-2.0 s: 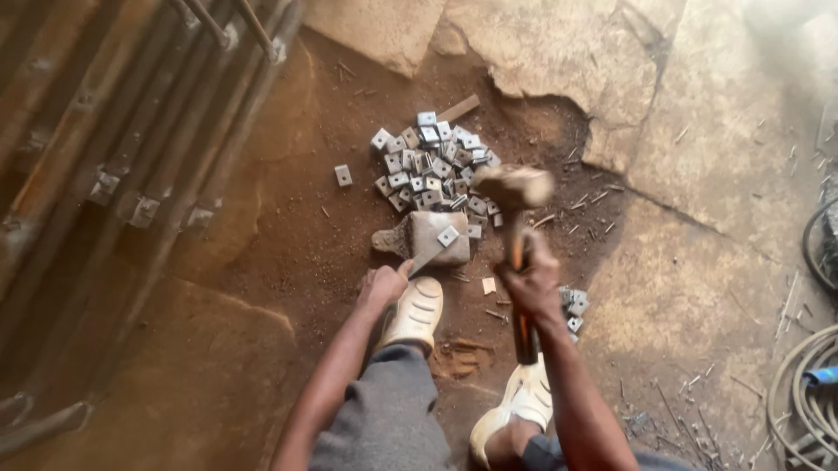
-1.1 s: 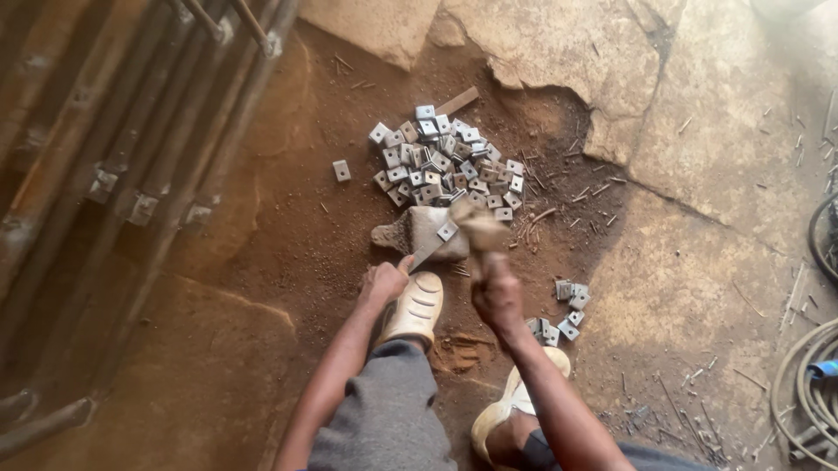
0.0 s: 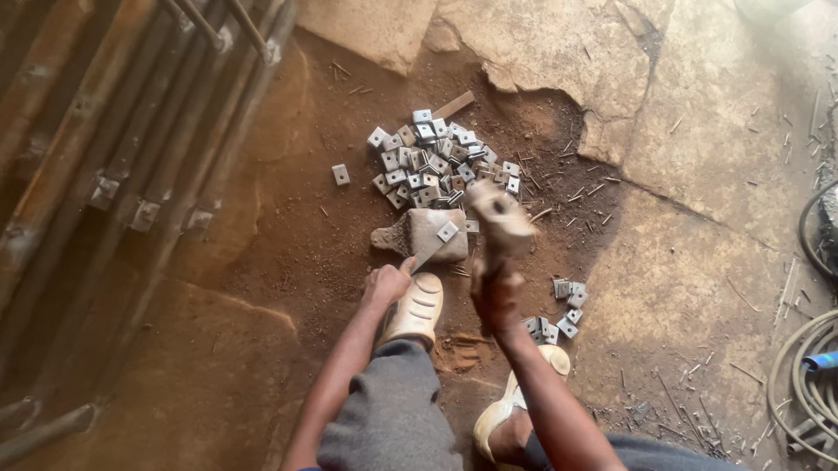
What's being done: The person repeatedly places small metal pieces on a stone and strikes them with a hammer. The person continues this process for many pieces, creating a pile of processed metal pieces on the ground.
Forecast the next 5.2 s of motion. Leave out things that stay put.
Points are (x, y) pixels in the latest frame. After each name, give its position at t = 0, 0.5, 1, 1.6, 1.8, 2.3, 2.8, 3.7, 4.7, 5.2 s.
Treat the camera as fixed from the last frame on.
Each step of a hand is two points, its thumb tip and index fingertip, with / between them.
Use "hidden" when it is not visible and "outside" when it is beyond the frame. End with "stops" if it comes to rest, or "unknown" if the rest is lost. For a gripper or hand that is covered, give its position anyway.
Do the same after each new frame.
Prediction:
sledge hammer with metal handle: (496, 249) (474, 374) (477, 380) (480, 389) (480, 389) (480, 389) (480, 389) (480, 389) (541, 239) (623, 191)
flat metal bar: (426, 253) (425, 247) (426, 248) (408, 240) (403, 255) (406, 257) (406, 255) (414, 251) stops
small folded metal clip with hole: (446, 232) (453, 231) (442, 207) hidden hidden hidden hidden hidden hidden hidden
small folded metal clip with hole: (560, 288) (560, 288) (560, 288) (560, 288) (571, 293) (568, 273) (452, 231) (447, 226) stops
left hand: (412, 256)/(392, 274) (401, 266)/(391, 270) (404, 262)/(394, 273) (387, 264)/(381, 273) (382, 278)/(375, 285) (382, 280)/(376, 288) (386, 267)/(373, 282) (400, 253)/(378, 268) (406, 257)/(388, 272) (407, 255)/(390, 271)
right hand: (479, 274)/(491, 253) (471, 403)/(484, 388) (468, 382)/(490, 358) (530, 331)/(545, 330) (553, 300)/(577, 295) (551, 275)/(569, 272) (453, 241)/(451, 228) (479, 305)/(488, 303) (493, 255)/(503, 242) (552, 210)/(576, 204)

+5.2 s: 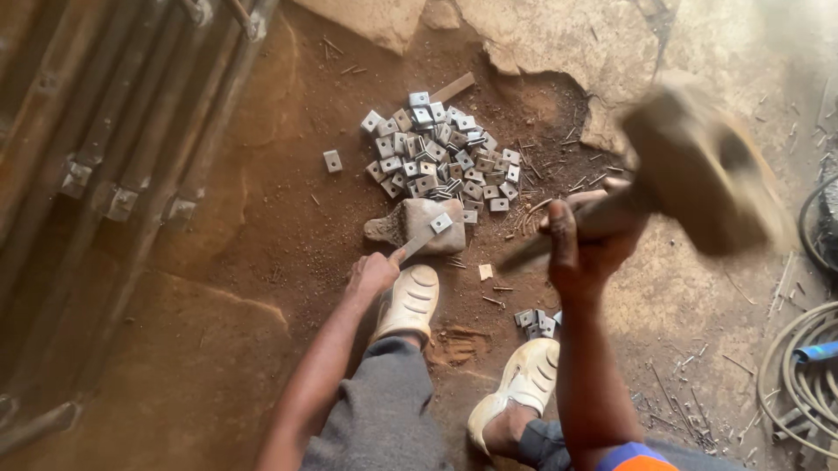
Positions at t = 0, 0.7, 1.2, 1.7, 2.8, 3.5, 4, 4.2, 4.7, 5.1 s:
sledge hammer with metal handle: (635, 199) (583, 217) (556, 211) (519, 217) (493, 240) (502, 231) (478, 308) (479, 356) (472, 374) (479, 380)
flat metal bar: (415, 242) (417, 246) (419, 244) (418, 244) (424, 240) (424, 243) (424, 244) (425, 241) (425, 216) (404, 239)
small folded metal clip with hole: (441, 222) (441, 222) (441, 222) (441, 222) (441, 222) (441, 222) (441, 222) (454, 221) (464, 189) hidden
left hand: (402, 249)/(385, 264) (404, 251)/(382, 264) (404, 248)/(383, 261) (405, 248)/(384, 262) (410, 247)/(388, 258) (409, 249)/(388, 262) (409, 248)/(392, 264) (412, 254)/(400, 263) (403, 246)/(396, 249) (385, 277)/(391, 265)
right hand: (557, 214)/(583, 208) (521, 231)/(544, 220) (520, 234)/(542, 227) (501, 242)/(514, 229) (487, 258)/(496, 239) (487, 257)/(504, 241) (470, 333)/(485, 306) (467, 383)/(479, 367) (461, 394)/(484, 372) (554, 293)/(572, 294)

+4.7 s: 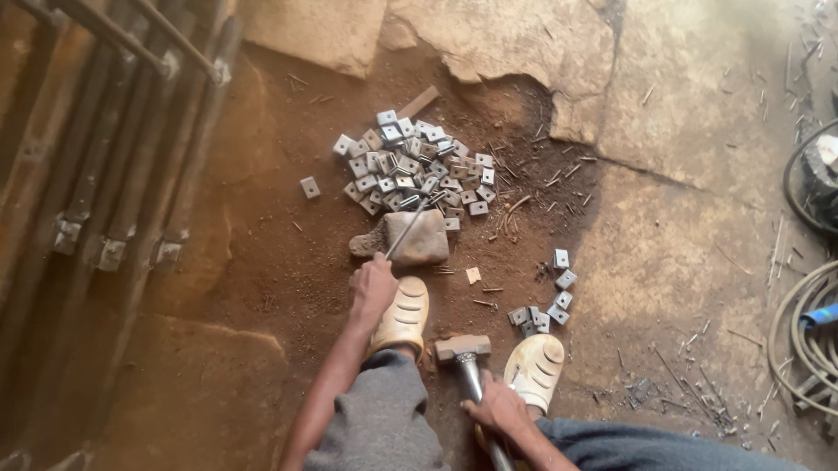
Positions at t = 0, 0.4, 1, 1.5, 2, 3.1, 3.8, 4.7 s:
sledge hammer with metal handle: (471, 379) (479, 385) (479, 385) (479, 385) (479, 385) (482, 347) (467, 254) (520, 195)
flat metal bar: (405, 232) (385, 256) (377, 271) (377, 266) (399, 266) (403, 261) stops
small folded metal clip with hole: (560, 259) (560, 259) (502, 246) (437, 235) (428, 238) stops
left hand: (387, 263)/(382, 267) (371, 295)/(376, 283) (353, 306)/(358, 299) (353, 297)/(354, 302) (376, 277)/(370, 295) (387, 265)/(371, 283) stops
right hand: (464, 401)/(485, 376) (545, 289)/(562, 287) (505, 242)/(507, 234) (445, 235)/(448, 226) (432, 250)/(425, 236) (475, 369)/(477, 353) (462, 278)/(471, 265) (496, 220)/(512, 214)

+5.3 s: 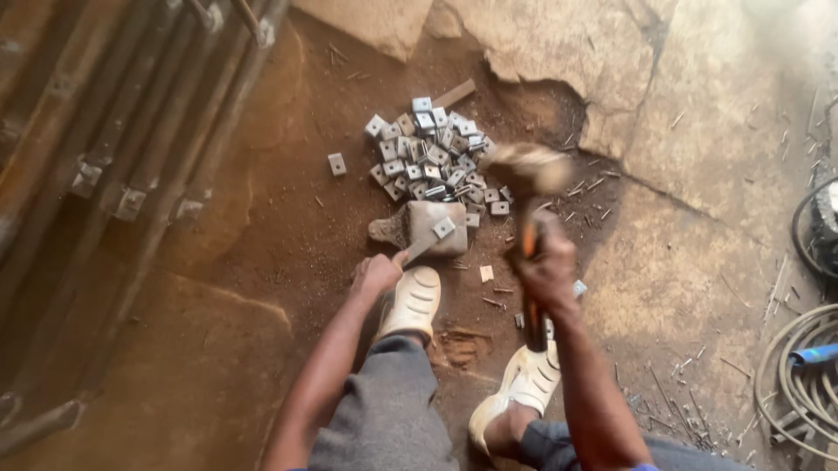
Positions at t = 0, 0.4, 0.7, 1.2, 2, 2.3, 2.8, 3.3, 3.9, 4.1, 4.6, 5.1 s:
sledge hammer with metal handle: (529, 216) (480, 252) (552, 208) (519, 222) (478, 381) stops
flat metal bar: (419, 246) (419, 248) (420, 251) (419, 254) (427, 238) (427, 222) (414, 237) (399, 251) (409, 248) stops
small folded metal clip with hole: (444, 228) (444, 228) (444, 228) (444, 228) (456, 217) (461, 200) hidden hidden hidden hidden hidden hidden
small folded metal clip with hole: (579, 288) (579, 288) (579, 288) (579, 288) (579, 288) (579, 288) (579, 288) (572, 277) (448, 224) stops
left hand: (405, 254)/(387, 269) (404, 254)/(385, 269) (406, 254)/(389, 269) (406, 256)/(387, 269) (408, 258)/(399, 264) (404, 245)/(398, 247) (395, 273)/(397, 264) (378, 288)/(383, 277) (386, 262)/(376, 279) (394, 255)/(381, 273) (398, 248)/(378, 262) (401, 250)/(379, 264)
right hand: (515, 248)/(524, 230) (478, 255)/(488, 236) (519, 231)/(543, 222) (501, 246)/(519, 227) (474, 412)/(483, 402) (472, 405)/(489, 376) (561, 310)/(579, 309) (561, 276)/(569, 281) (448, 227)/(445, 223) (447, 227)/(443, 223) (445, 238)/(439, 224) (468, 380)/(467, 386)

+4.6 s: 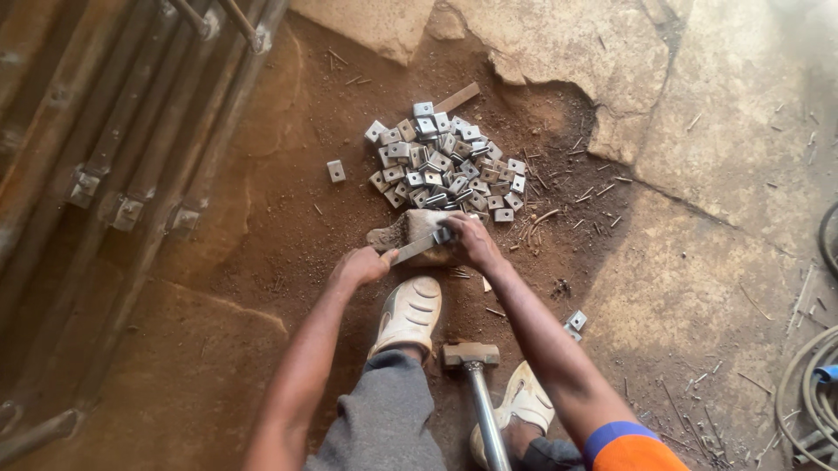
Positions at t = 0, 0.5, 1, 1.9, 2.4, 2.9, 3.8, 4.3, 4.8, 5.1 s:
sledge hammer with metal handle: (479, 389) (478, 385) (771, 281) (524, 249) (586, 226) (534, 220) (465, 263) (483, 258) (477, 373) (475, 378)
flat metal bar: (415, 247) (413, 248) (417, 251) (418, 249) (421, 247) (421, 248) (416, 251) (423, 253) (431, 227) (427, 234)
small folded metal clip with hole: (444, 234) (443, 234) (443, 234) (443, 234) (443, 234) (443, 234) (443, 234) (443, 234) (455, 206) (458, 205)
left hand: (396, 250)/(376, 264) (398, 252)/(378, 265) (401, 254)/(381, 267) (405, 251)/(385, 264) (406, 252)/(387, 268) (405, 252)/(386, 265) (406, 253)/(387, 263) (408, 254)/(389, 267) (407, 255)/(400, 263) (404, 260)/(402, 262)
right hand: (445, 239)/(439, 225) (467, 383)/(467, 389) (655, 289)/(674, 294) (508, 250)/(518, 235) (527, 244)/(548, 235) (504, 245)/(521, 237) (465, 274)/(471, 257) (465, 269)/(482, 250) (472, 403)/(488, 389) (476, 380)/(496, 362)

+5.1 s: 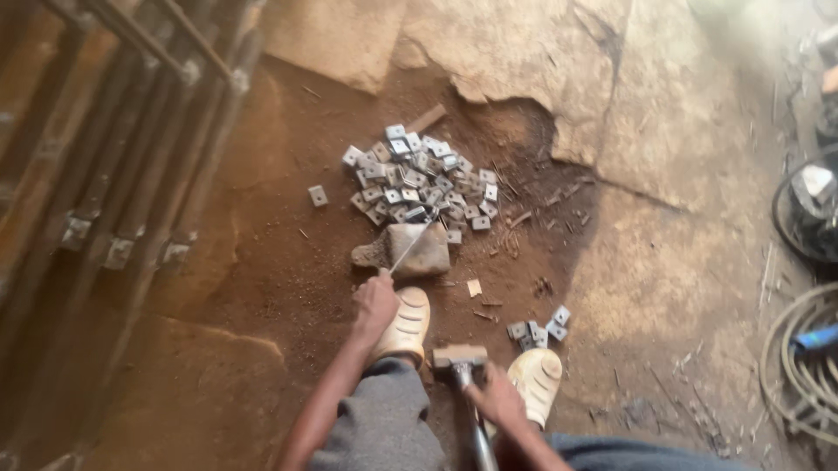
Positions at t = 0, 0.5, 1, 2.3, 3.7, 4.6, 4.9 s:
sledge hammer with metal handle: (467, 386) (469, 398) (469, 398) (469, 398) (710, 273) (500, 254) (477, 244)
flat metal bar: (409, 249) (383, 244) (380, 262) (396, 273) (400, 269) stops
small folded metal clip with hole: hidden (547, 327) (556, 295) (422, 248) stops
left hand: (388, 275)/(386, 278) (370, 288)/(377, 281) (364, 305)/(370, 301) (376, 282)/(369, 302) (385, 274)/(369, 288) stops
right hand: (468, 387)/(486, 367) (544, 333)/(550, 326) (547, 304)/(549, 294) (427, 250)/(422, 242) (600, 248)/(621, 245) (459, 264)/(471, 252) (472, 272)/(478, 252)

